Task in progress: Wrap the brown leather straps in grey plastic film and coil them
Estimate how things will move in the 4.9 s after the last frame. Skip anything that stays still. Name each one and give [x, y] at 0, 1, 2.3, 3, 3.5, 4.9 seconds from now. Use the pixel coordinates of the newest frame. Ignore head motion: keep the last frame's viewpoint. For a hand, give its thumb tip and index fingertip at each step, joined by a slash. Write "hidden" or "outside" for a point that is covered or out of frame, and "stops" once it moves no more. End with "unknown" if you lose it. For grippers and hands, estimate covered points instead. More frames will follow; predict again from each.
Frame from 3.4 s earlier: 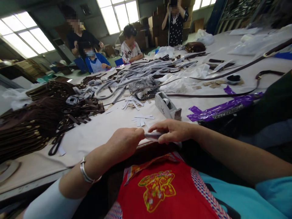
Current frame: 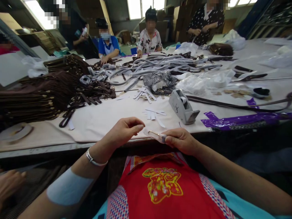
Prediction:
brown leather strap in grey film: [160, 137] [158, 135] [150, 137] [146, 130] [147, 121] [122, 102]
left hand: [146, 128]/[145, 129] [142, 135]/[145, 137] [146, 136]/[153, 147] [151, 133]/[154, 129] [140, 118]/[146, 133] [123, 101]/[128, 101]
right hand: [164, 140]/[159, 142] [165, 143]/[160, 131] [166, 144]/[164, 147] unknown

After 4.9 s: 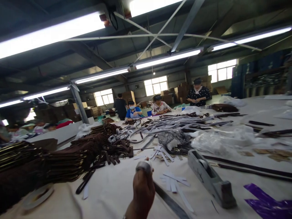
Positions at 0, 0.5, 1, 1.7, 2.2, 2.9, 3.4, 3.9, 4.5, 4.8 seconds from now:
brown leather strap in grey film: [145, 167] [146, 166] [147, 165] outside outside outside outside outside [158, 202] [170, 206]

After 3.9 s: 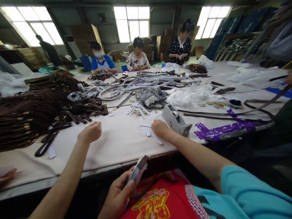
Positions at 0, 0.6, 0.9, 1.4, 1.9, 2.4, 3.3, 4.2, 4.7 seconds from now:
brown leather strap in grey film: [138, 170] [135, 150] [147, 150] [151, 159] [157, 172] [157, 175] [156, 174] [161, 160] [160, 157]
white paper strip: hidden [150, 154] [150, 152] [153, 160] [157, 167] [159, 173] [156, 171] [159, 162] [158, 160]
left hand: [128, 150]/[130, 147] [131, 150]/[132, 145] [144, 152]/[143, 148] [157, 163]/[156, 166] [161, 177]/[163, 175] [161, 178]/[162, 183] [161, 178]/[158, 184] [162, 166]/[163, 171] [164, 163]/[162, 167]
right hand: [154, 128]/[154, 129] [156, 155]/[163, 160] [152, 152]/[158, 159] [159, 160]/[157, 164] [158, 167]/[155, 162] [159, 167]/[160, 170] [161, 172]/[161, 174] [169, 167]/[161, 164] [186, 118]/[186, 121]

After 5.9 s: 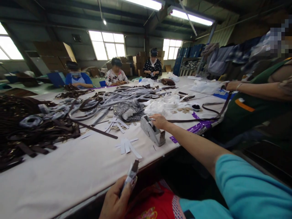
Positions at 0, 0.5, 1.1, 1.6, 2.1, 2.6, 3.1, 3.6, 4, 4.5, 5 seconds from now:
right hand: [152, 121]/[149, 119] [154, 120]/[150, 119] [155, 125]/[151, 123] [153, 124]/[153, 125] [161, 129]/[163, 131] [167, 134]/[165, 140] [166, 147]/[168, 150] [168, 150]/[172, 153] [177, 161]/[177, 162] [161, 129]/[161, 131] [164, 133]/[164, 134]

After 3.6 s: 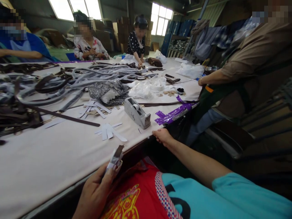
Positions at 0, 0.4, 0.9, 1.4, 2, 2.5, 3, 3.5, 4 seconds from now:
brown leather strap in grey film: [115, 159] [115, 161] [115, 162] [114, 161] [110, 154] [106, 153] [110, 151] [113, 155] [116, 156]
white paper strip: [112, 165] [112, 167] [112, 168] [111, 166] [110, 158] [110, 160] [111, 154] [115, 159] [113, 157]
left hand: [116, 169]/[118, 165] [114, 170]/[118, 165] [115, 173]/[119, 165] [114, 170]/[119, 164] [111, 163]/[114, 164] [113, 164]/[113, 167] [116, 164]/[115, 165] [116, 164]/[118, 165] [112, 158]/[118, 166]
right hand: [152, 132]/[156, 135] [159, 141]/[160, 142] [145, 113]/[145, 115] [149, 116]/[149, 118] [136, 145]/[139, 148] [112, 161]/[121, 167] [113, 161]/[124, 164] [117, 163]/[124, 165] [114, 160]/[121, 165]

